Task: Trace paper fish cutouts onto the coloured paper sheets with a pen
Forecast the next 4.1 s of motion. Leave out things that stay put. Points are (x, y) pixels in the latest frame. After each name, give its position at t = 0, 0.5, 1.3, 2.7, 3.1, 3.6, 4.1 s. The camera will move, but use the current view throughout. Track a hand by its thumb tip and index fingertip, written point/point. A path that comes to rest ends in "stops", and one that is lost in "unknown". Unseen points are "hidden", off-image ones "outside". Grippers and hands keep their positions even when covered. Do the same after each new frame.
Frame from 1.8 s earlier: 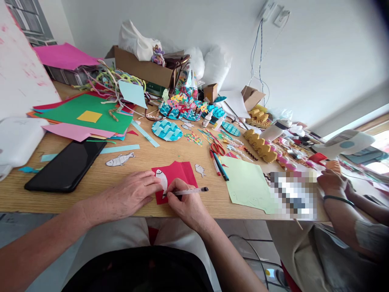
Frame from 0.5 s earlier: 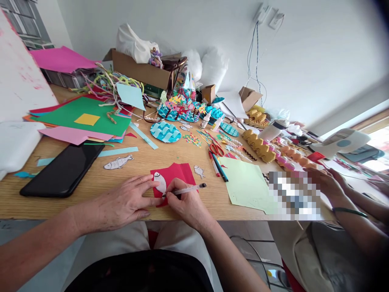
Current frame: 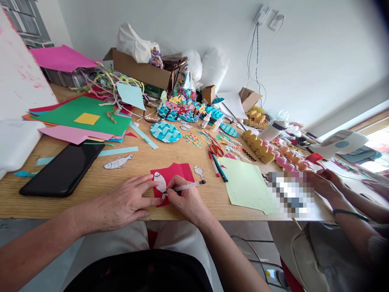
clear pen with black cap: (185, 187) (185, 189) (183, 185) (177, 183) (191, 183) (181, 183) (182, 183)
left hand: (146, 208)/(166, 202) (147, 210)/(167, 203) (147, 211)/(164, 204) (145, 210)/(162, 204) (145, 208)/(165, 203) (149, 209)/(165, 203) (160, 209)/(168, 200)
right hand: (170, 191)/(169, 194) (170, 196)/(168, 198) (169, 190)/(167, 193) (162, 187)/(160, 189) (173, 178)/(171, 181) (166, 179)/(164, 182) (166, 178)/(164, 180)

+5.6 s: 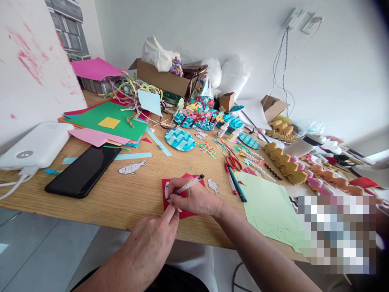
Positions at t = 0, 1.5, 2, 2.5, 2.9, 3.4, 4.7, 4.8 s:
clear pen with black cap: (185, 187) (184, 183) (183, 181) (183, 178) (183, 175) (184, 172) (191, 206) (191, 210)
right hand: (174, 199)/(172, 201) (173, 192)/(170, 193) (172, 189)/(170, 191) (172, 186)/(170, 187) (172, 183)/(170, 184) (173, 180)/(171, 181) (176, 192)/(171, 189) (177, 194)/(171, 190)

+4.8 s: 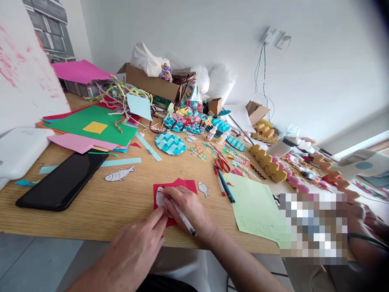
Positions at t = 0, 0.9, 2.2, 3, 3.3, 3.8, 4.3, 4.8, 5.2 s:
clear pen with black cap: (181, 214) (173, 224) (175, 243) (183, 223) (184, 220) (206, 197) (185, 189) stops
plain white paper fish cutout: (161, 200) (161, 200) (166, 202) (178, 193) (177, 191) stops
left hand: (153, 231)/(166, 218) (144, 226)/(157, 222) (148, 227)/(163, 225) (153, 191)/(164, 187) (154, 192)/(166, 187) (145, 197)/(157, 197) (144, 200)/(156, 198) stops
right hand: (166, 199)/(161, 195) (172, 208)/(167, 196) (181, 218)/(172, 209) (188, 207)/(181, 199) (190, 204)/(181, 198) (184, 189)/(179, 189) (169, 188)/(169, 189) stops

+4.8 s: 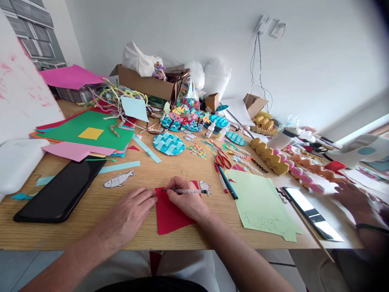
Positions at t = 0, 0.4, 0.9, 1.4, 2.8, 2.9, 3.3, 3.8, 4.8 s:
clear pen with black cap: (185, 191) (185, 192) (185, 191) (185, 191) (186, 192) (186, 192) (186, 192) (209, 186) (206, 248)
left hand: (144, 204)/(156, 200) (143, 204)/(157, 201) (142, 205)/(157, 200) (142, 205)/(157, 201) (142, 205)/(157, 201) (142, 205)/(157, 201) (142, 205)/(157, 201) (142, 205)/(157, 201) (171, 188)/(177, 186)
right hand: (170, 191)/(168, 192) (169, 191)/(168, 192) (169, 191)/(168, 192) (170, 192)/(168, 193) (171, 191)/(169, 192) (171, 191)/(169, 192) (172, 192)/(170, 193) (186, 182)/(184, 184) (195, 231)/(188, 220)

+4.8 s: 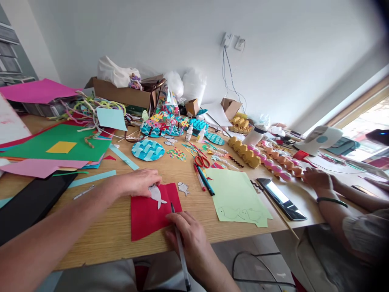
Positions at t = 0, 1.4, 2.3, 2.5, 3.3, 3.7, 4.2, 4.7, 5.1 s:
clear pen with black cap: (180, 246) (183, 236) (177, 203) (179, 199) (176, 228) (172, 231) (172, 231) (171, 231) (174, 234)
red paper sheet: (156, 211) (152, 213) (156, 206) (156, 205) (153, 200) stops
plain white paper fish cutout: (156, 194) (159, 172) stops
left hand: (150, 193)/(156, 190) (148, 184)/(153, 185) (130, 231)/(147, 219) (130, 227)/(147, 209) (131, 229)/(146, 228) (129, 232)/(144, 231) (128, 233)/(143, 233) (129, 232)/(144, 233) (131, 233)/(146, 230)
right hand: (170, 231)/(164, 221) (175, 220)/(163, 221) (171, 196)/(167, 195) (172, 191)/(167, 190) (159, 220)/(157, 224) (157, 222)/(151, 223) (156, 222)/(152, 222) (157, 222)/(151, 223) (159, 224)/(155, 227)

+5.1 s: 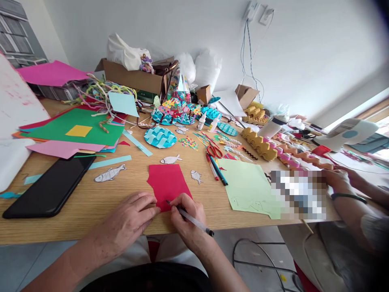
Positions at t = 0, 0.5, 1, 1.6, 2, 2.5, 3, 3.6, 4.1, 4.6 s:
right hand: (175, 208)/(171, 210) (178, 212)/(173, 215) (177, 206)/(175, 209) (173, 206)/(169, 207) (177, 210)/(174, 213) (179, 210)/(176, 214) (173, 205)/(169, 207) (179, 213)/(177, 216) (180, 212)/(177, 215) (174, 206)/(170, 208)

